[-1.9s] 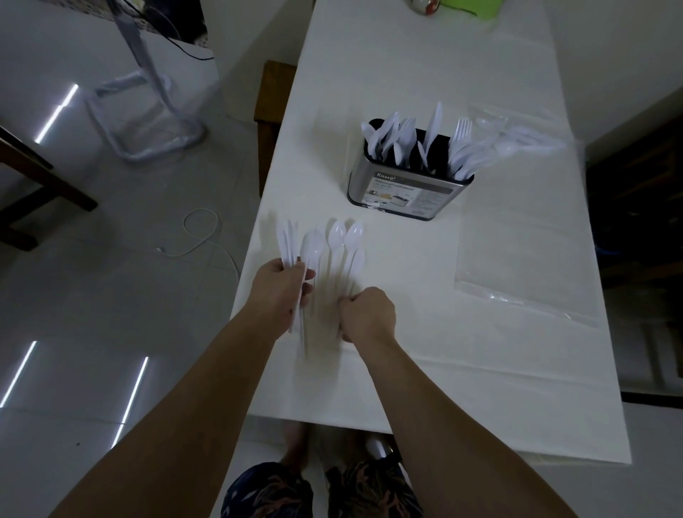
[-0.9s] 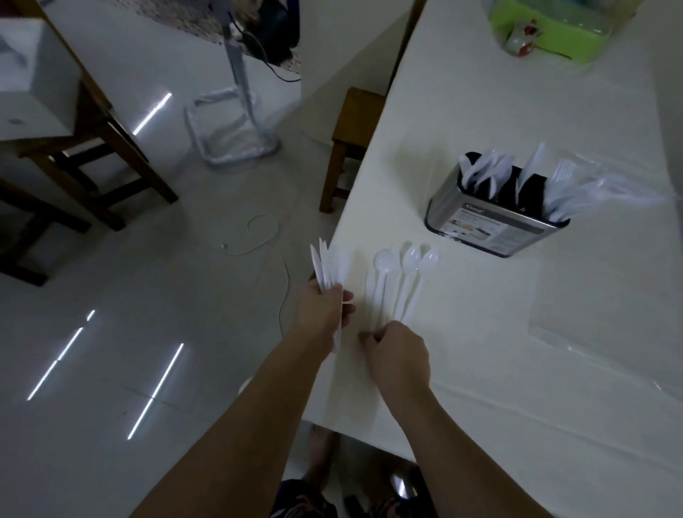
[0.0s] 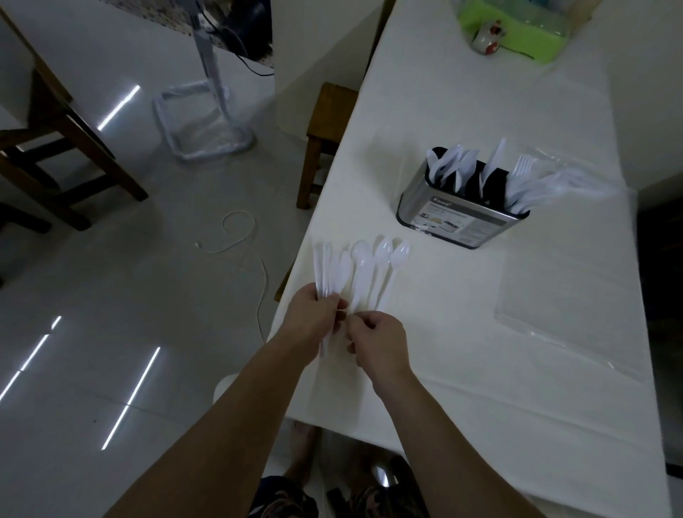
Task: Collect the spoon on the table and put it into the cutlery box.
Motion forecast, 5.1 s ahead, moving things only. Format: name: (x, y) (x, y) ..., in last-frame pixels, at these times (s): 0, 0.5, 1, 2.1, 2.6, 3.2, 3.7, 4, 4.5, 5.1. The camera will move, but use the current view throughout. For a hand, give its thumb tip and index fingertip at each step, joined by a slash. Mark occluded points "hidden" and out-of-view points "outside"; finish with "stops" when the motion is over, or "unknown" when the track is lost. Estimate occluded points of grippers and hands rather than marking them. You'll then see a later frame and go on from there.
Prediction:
bunch of white plastic knives: (326, 286) (305, 279) (306, 279) (315, 278) (321, 274) (378, 285) (454, 280) (481, 268) (511, 204) (557, 165)
white plastic spoon: (377, 271) (377, 271) (373, 277) (392, 270) (415, 286) stops
white plastic spoon: (391, 273) (391, 273) (388, 277) (396, 271) (423, 286) stops
left hand: (333, 297)/(341, 296) (313, 283)/(315, 282) (314, 285)/(316, 283) (323, 281)/(327, 285) (330, 281)/(333, 285) (393, 284)/(397, 292) (477, 296)/(462, 304) (493, 285)/(477, 287) (519, 223)/(498, 232) (457, 227)/(463, 201)
right hand: (351, 318)/(342, 329) (357, 306)/(362, 313) (374, 316)/(372, 331) (370, 318)/(378, 298) (347, 319)/(363, 293) (405, 266)/(408, 257) (472, 261)/(473, 246) (497, 241)/(508, 245) (525, 194)/(524, 195) (595, 139)/(601, 133)

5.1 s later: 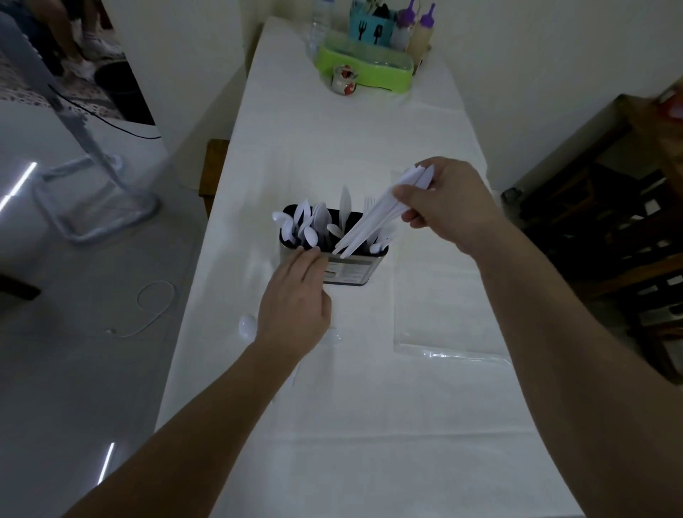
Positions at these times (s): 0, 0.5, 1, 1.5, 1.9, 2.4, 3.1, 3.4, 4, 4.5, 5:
bunch of white plastic knives: (382, 211) (382, 209) (355, 225) (344, 220) stops
white plastic spoon: (249, 331) (249, 331) (249, 331) (249, 331) (249, 331) (253, 334) (254, 340) (255, 334) (297, 352) (265, 330) (260, 332)
white plastic spoon: (329, 334) (329, 334) (329, 334) (329, 334) (329, 334) (329, 334) (313, 325) (324, 337) (305, 348) (267, 328) (261, 329)
white plastic spoon: (292, 355) (292, 355) (292, 355) (292, 355) (292, 355) (292, 355) (292, 355) (292, 355) (297, 347) (300, 341) (315, 351)
left hand: (314, 286)/(318, 257) (320, 295)/(319, 259) (313, 292)/(317, 258) (301, 296)/(318, 262) (245, 295)/(254, 267) (265, 350)/(252, 349) (259, 363)/(249, 363) (249, 362)/(249, 363) (279, 365)/(297, 362) (245, 344)/(259, 346) (243, 352)/(260, 351)
right hand: (400, 187)/(405, 179) (395, 184)/(403, 180) (353, 218)/(359, 217) (345, 220)/(353, 216) (344, 220)/(361, 202) (349, 302)/(348, 304) (349, 332)/(349, 342) (359, 332)/(354, 332) (314, 318)/(322, 312) (307, 326)/(320, 309) (323, 329)/(322, 309)

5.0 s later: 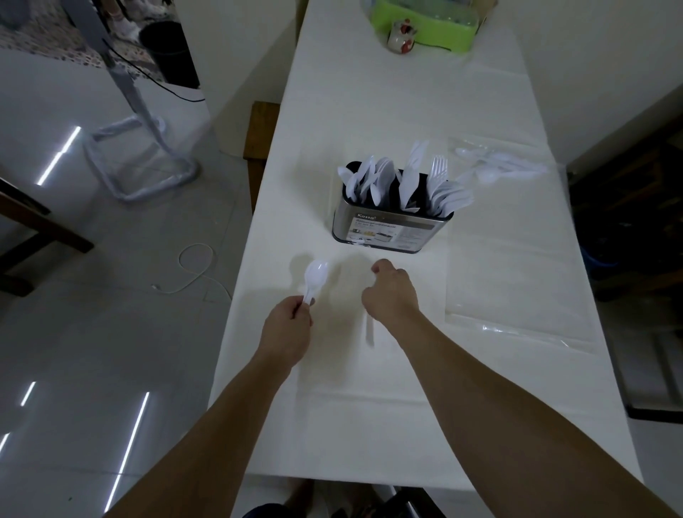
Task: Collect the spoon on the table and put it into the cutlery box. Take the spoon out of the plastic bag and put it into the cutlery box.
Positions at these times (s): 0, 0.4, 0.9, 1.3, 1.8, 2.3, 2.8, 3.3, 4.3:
white plastic spoon: (312, 290) (351, 293) (383, 258) (395, 228) (417, 171) (392, 182) (392, 186) (411, 178) hidden
white plastic spoon: (313, 288) (352, 293) (384, 256) (397, 226) (419, 169) (393, 181) (393, 185) (412, 178) hidden
white plastic spoon: (370, 312) (354, 300) (389, 253) (402, 220) (427, 160) (400, 175) (398, 178) (430, 170) hidden
left hand: (299, 307)/(315, 308) (342, 302)/(358, 305) (376, 269)/(381, 292) (361, 237)/(373, 247) (361, 224)/(381, 187) (363, 217)/(385, 184) (356, 238)/(369, 197) (355, 245)/(367, 203) (502, 301)/(501, 277)
right hand: (376, 292)/(374, 273) (369, 262)/(369, 265) (401, 231)/(396, 229) (433, 188)/(420, 192) (457, 126)/(441, 126) (403, 166)/(396, 165) (394, 184)/(398, 173) (408, 192)/(416, 173) (553, 325)/(566, 294)

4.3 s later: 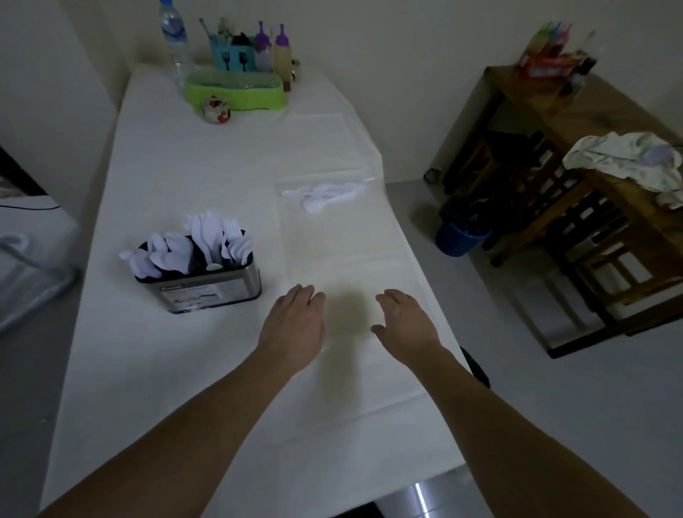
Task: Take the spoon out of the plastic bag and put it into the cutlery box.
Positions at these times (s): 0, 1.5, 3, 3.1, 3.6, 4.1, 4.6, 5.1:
clear plastic bag: (344, 262) (341, 326) (291, 371) (285, 374) (284, 389) (292, 386) (279, 384) (275, 387)
left hand: (320, 320)/(318, 298) (277, 398)/(272, 387) (315, 413)/(299, 386) (333, 410)/(318, 374) (271, 402)/(253, 372) (187, 428)/(172, 391) (261, 409)/(254, 376) (263, 414)/(266, 377)
right hand: (374, 324)/(380, 292) (336, 401)/(323, 393) (392, 332)/(398, 345) (390, 346)/(398, 363) (396, 350)/(395, 365) (395, 346)/(393, 361) (391, 347)/(383, 355) (344, 329)/(337, 333)

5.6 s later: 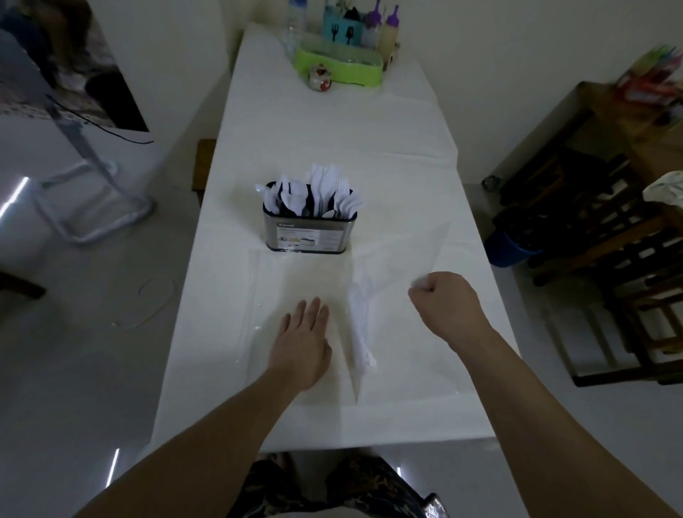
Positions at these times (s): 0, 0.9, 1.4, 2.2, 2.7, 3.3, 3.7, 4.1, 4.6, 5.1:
clear plastic bag: (357, 320) (369, 294) (363, 296) (374, 285) (390, 294) (387, 319) (381, 318) (372, 319) stops
left hand: (319, 339)/(316, 307) (260, 336)/(270, 302) (250, 350)/(245, 316) (263, 347)/(264, 314) (276, 351)/(277, 314) (277, 352)/(279, 316) (278, 350)/(278, 315) (262, 328)/(260, 314) (254, 328)/(256, 316) (275, 325)/(271, 346)
right hand: (417, 288)/(414, 292) (399, 233)/(378, 229) (380, 216)/(365, 225) (389, 185)/(375, 196) (436, 174)/(426, 207) (425, 273)/(451, 255) (315, 336)/(319, 313) (285, 341)/(285, 340) (277, 339)/(280, 337) (282, 338)/(280, 346)

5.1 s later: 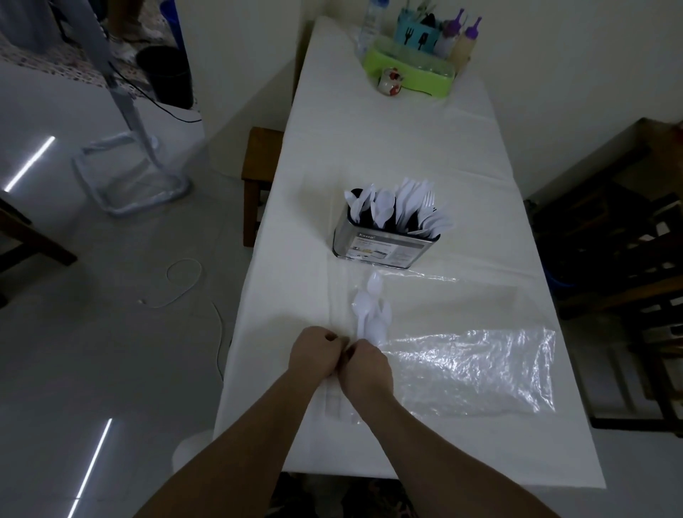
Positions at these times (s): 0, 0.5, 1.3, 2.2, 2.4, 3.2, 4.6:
left hand: (343, 339)/(340, 361) (337, 346)/(340, 357) (338, 348)/(336, 347) (334, 351)/(338, 324) (341, 350)/(344, 329) (350, 367)/(339, 310) (371, 336)/(353, 335)
right hand: (349, 353)/(346, 362) (347, 352)/(347, 357) (358, 346)/(355, 356) (373, 343)/(368, 355) (371, 344)/(366, 356) (426, 355)/(412, 365) (418, 358)/(407, 371)

